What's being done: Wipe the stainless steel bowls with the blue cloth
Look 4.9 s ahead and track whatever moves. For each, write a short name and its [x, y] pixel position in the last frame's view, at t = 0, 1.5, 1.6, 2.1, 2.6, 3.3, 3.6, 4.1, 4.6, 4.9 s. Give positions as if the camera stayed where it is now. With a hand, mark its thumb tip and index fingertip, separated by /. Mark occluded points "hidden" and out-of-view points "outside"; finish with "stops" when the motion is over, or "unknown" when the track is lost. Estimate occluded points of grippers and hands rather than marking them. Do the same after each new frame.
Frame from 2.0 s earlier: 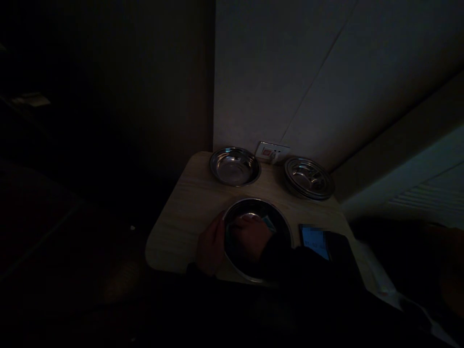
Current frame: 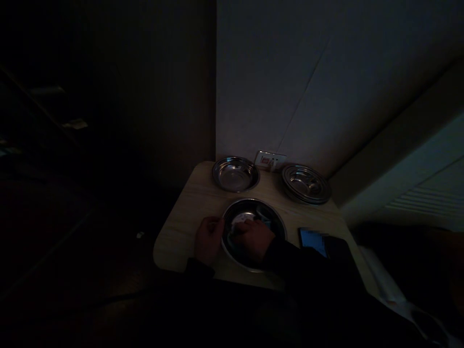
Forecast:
blue cloth: [246, 231] [250, 241] [248, 241] [244, 221] [248, 243] [246, 243] [241, 232] [248, 228] stops
left hand: [223, 221]/[221, 220] [219, 225]/[222, 217] [219, 225]/[222, 218] [220, 226]/[223, 217] [216, 224]/[219, 218] [221, 228]/[225, 219] stops
right hand: [241, 245]/[233, 245] [240, 249]/[234, 249] [239, 252]/[234, 251] [245, 223]/[242, 221] [241, 258]/[234, 255] [239, 243]/[234, 241] [240, 236]/[232, 232] [238, 248]/[235, 244] [235, 232]/[235, 232] [235, 233]/[234, 234]

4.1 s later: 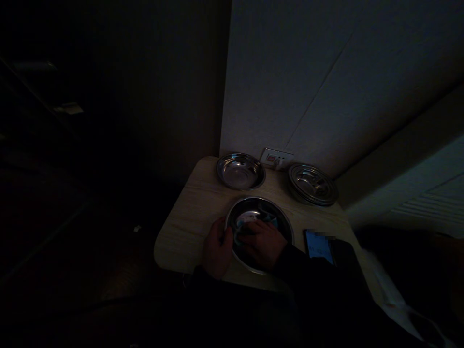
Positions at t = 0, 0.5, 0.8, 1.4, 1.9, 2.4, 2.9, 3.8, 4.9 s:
blue cloth: [254, 228] [252, 222] [253, 224] [252, 235] [252, 236] [252, 235] [250, 230] [253, 239] [256, 238]
right hand: [243, 248]/[240, 243] [240, 231]/[239, 231] [240, 233]/[238, 233] [240, 236]/[239, 237] [240, 236]/[239, 237] [241, 236]/[239, 237] [240, 236]/[239, 237] [238, 240]/[236, 241] [252, 230]/[245, 227]

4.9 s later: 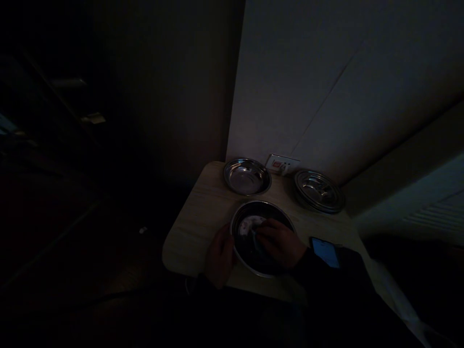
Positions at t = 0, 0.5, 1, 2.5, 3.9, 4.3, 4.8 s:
large stainless steel bowl: [262, 239] [263, 237] [261, 236] [256, 222] stops
blue cloth: [262, 244] [269, 255] [272, 261] [268, 253] [268, 252] [267, 253] [274, 254]
left hand: [231, 233]/[233, 225] [234, 235]/[232, 227] [232, 239]/[230, 228] [232, 237]/[225, 224] stops
right hand: [258, 235]/[251, 232] [271, 263]/[264, 261] [268, 278]/[263, 273] [255, 261]/[253, 260] [246, 259]/[246, 260] [244, 259]/[245, 259] [262, 260]/[263, 261]

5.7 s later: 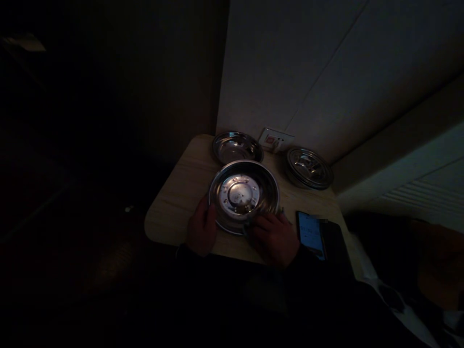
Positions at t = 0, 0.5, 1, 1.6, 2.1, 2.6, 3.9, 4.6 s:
large stainless steel bowl: [244, 197] [241, 195] [253, 194] [250, 194] [252, 197] [248, 197] [259, 192] [263, 194]
blue cloth: [262, 224] [263, 220] [270, 220] [269, 220] [271, 224] [260, 227] [281, 226] [282, 225]
left hand: [214, 204]/[215, 192] [211, 196]/[210, 188] [224, 206]/[222, 196] [219, 207]/[222, 202] [220, 207]/[223, 204] [218, 206]/[221, 204] [236, 202]/[230, 189] [233, 198]/[232, 193]
right hand: [249, 235]/[248, 234] [245, 233]/[242, 229] [243, 229]/[241, 226] [238, 231]/[237, 231] [237, 230]/[234, 229] [231, 232]/[233, 232] [245, 230]/[244, 227] [243, 226]/[244, 226]

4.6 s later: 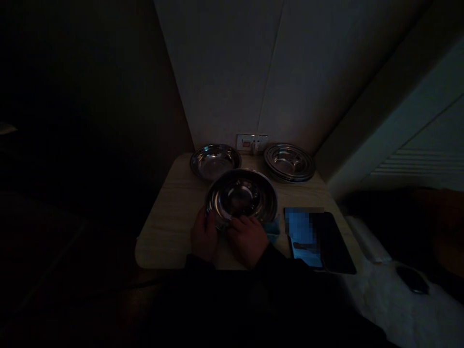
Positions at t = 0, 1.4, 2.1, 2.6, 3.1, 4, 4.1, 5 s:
blue cloth: [266, 228] [273, 230] [270, 228] [274, 225] [279, 222] [277, 221] [270, 224] [265, 234]
left hand: [211, 212]/[213, 206] [209, 212]/[212, 207] [208, 211]/[210, 207] [210, 212]/[209, 205] [211, 216]/[212, 207] [211, 218]/[211, 209] stops
right hand: [227, 237]/[229, 237] [235, 239]/[236, 240] [231, 240]/[232, 240] [240, 237]/[237, 235] [249, 235]/[248, 234] [242, 233]/[241, 234] [236, 231]/[235, 233] [232, 236]/[230, 236]

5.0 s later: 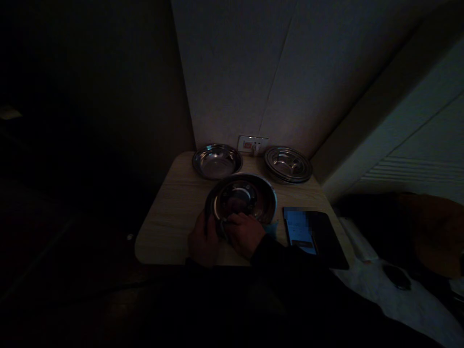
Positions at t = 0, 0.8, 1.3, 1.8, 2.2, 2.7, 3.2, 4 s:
large stainless steel bowl: [241, 205] [239, 203] [235, 202] [233, 200] [236, 202] [233, 204] [238, 201] [234, 198]
blue cloth: [265, 229] [263, 232] [264, 229] [268, 225] [268, 223] [275, 223] [280, 225] [264, 226]
left hand: [212, 216]/[211, 206] [210, 214]/[208, 207] [205, 214]/[204, 208] [205, 213]/[205, 207] [206, 213]/[206, 206] [202, 213]/[201, 205] [216, 214]/[206, 201] [209, 216]/[209, 211]
right hand: [234, 231]/[231, 231] [227, 231]/[224, 227] [229, 237]/[226, 236] [235, 236]/[232, 233] [233, 233]/[230, 230] [239, 235]/[235, 233] [244, 232]/[240, 229] [225, 231]/[225, 231]

